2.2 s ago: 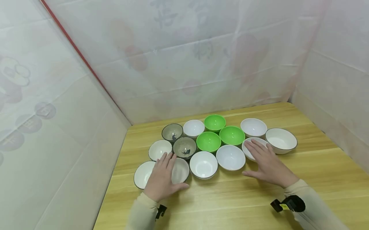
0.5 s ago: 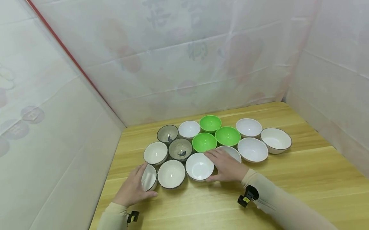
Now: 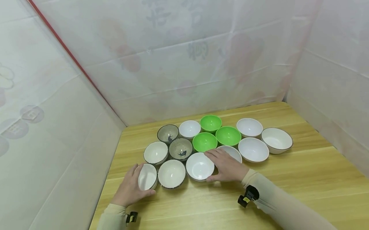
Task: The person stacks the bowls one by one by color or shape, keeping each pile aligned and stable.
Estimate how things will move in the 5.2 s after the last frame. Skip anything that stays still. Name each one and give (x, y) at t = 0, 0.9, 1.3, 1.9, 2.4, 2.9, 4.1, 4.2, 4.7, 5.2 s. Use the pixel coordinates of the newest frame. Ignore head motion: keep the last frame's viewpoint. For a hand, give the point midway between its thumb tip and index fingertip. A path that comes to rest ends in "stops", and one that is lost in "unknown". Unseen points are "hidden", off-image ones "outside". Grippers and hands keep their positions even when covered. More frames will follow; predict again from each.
white ceramic bowl with dark rim: (147, 177) (146, 177) (143, 172) (152, 159) (178, 155) (194, 154) (199, 161) (199, 161) (199, 164) (199, 165)
left hand: (150, 180) (148, 178) (145, 173) (155, 160) (182, 156) (200, 155) (205, 164) (205, 165) (205, 167) (204, 168)
right hand: (209, 168) (208, 168) (208, 168) (207, 165) (203, 146) (201, 144) (209, 151) (209, 151) (209, 153) (209, 155)

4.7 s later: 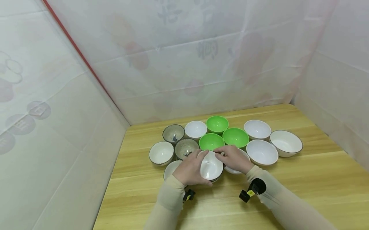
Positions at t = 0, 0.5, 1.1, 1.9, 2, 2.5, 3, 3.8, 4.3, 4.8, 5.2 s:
white ceramic bowl with dark rim: (286, 142) (286, 142) (286, 142) (286, 142) (286, 142) (286, 143) (286, 143) (286, 143) (288, 140) (282, 130) (265, 128)
left hand: (213, 169) (213, 170) (212, 169) (207, 167) (206, 167) (205, 169) (205, 169) (206, 169) (205, 169) (205, 169) (202, 166)
right hand: (217, 155) (217, 156) (220, 152) (298, 125) (304, 127) (304, 137) (303, 138) (303, 138) (305, 137) (299, 128) (281, 125)

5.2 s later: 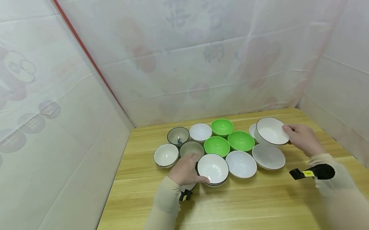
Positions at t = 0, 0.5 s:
white ceramic bowl with dark rim: (272, 132) (247, 136)
left hand: (208, 168) (202, 162)
right hand: (288, 128) (259, 130)

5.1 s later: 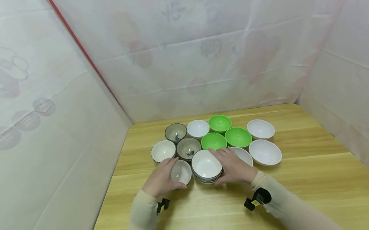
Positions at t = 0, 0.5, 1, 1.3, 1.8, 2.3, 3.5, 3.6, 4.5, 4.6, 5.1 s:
white plastic bowl: (242, 157) (242, 157) (242, 157) (242, 157) (242, 157) (241, 162) (246, 161) (248, 159) (271, 139) (273, 140) (272, 148)
white plastic bowl: (265, 152) (265, 152) (265, 152) (265, 152) (265, 152) (265, 152) (265, 152) (265, 152) (265, 152) (265, 152) (265, 162)
left hand: (184, 173) (181, 171) (200, 170) (203, 171) (208, 168) (239, 187) (253, 176) (255, 175) (261, 165) (260, 164) (259, 157)
right hand: (215, 168) (215, 169) (215, 169) (217, 168) (241, 155) (250, 156) (251, 153) (253, 150) (284, 136) (285, 136) (285, 143)

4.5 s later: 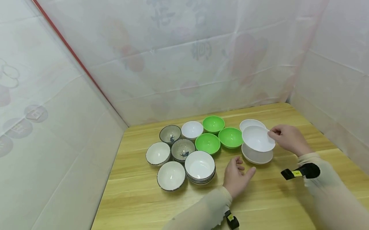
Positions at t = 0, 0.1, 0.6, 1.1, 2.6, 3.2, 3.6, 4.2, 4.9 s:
white plastic bowl: (258, 139) (260, 139) (261, 147) (258, 149) (240, 159) stops
white plastic bowl: (257, 155) (257, 155) (255, 160) (256, 161) (237, 172) (233, 170) (230, 170) (228, 171) (227, 173)
left hand: (252, 164) (252, 163) (251, 156) (250, 153) (241, 165) stops
right hand: (274, 134) (275, 135) (276, 141) (272, 144) (251, 153) (263, 142) (271, 131) (267, 129) (267, 131)

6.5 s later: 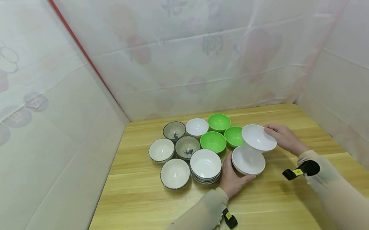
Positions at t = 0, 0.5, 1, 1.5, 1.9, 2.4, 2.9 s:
white plastic bowl: (248, 160) (247, 165) (249, 170) (249, 171) (249, 173) (249, 172) (252, 173)
white plastic bowl: (259, 138) (255, 148) (250, 153) (250, 158) stops
right hand: (268, 130) (262, 138) (258, 142) (257, 146) (256, 147) (257, 146) (261, 146)

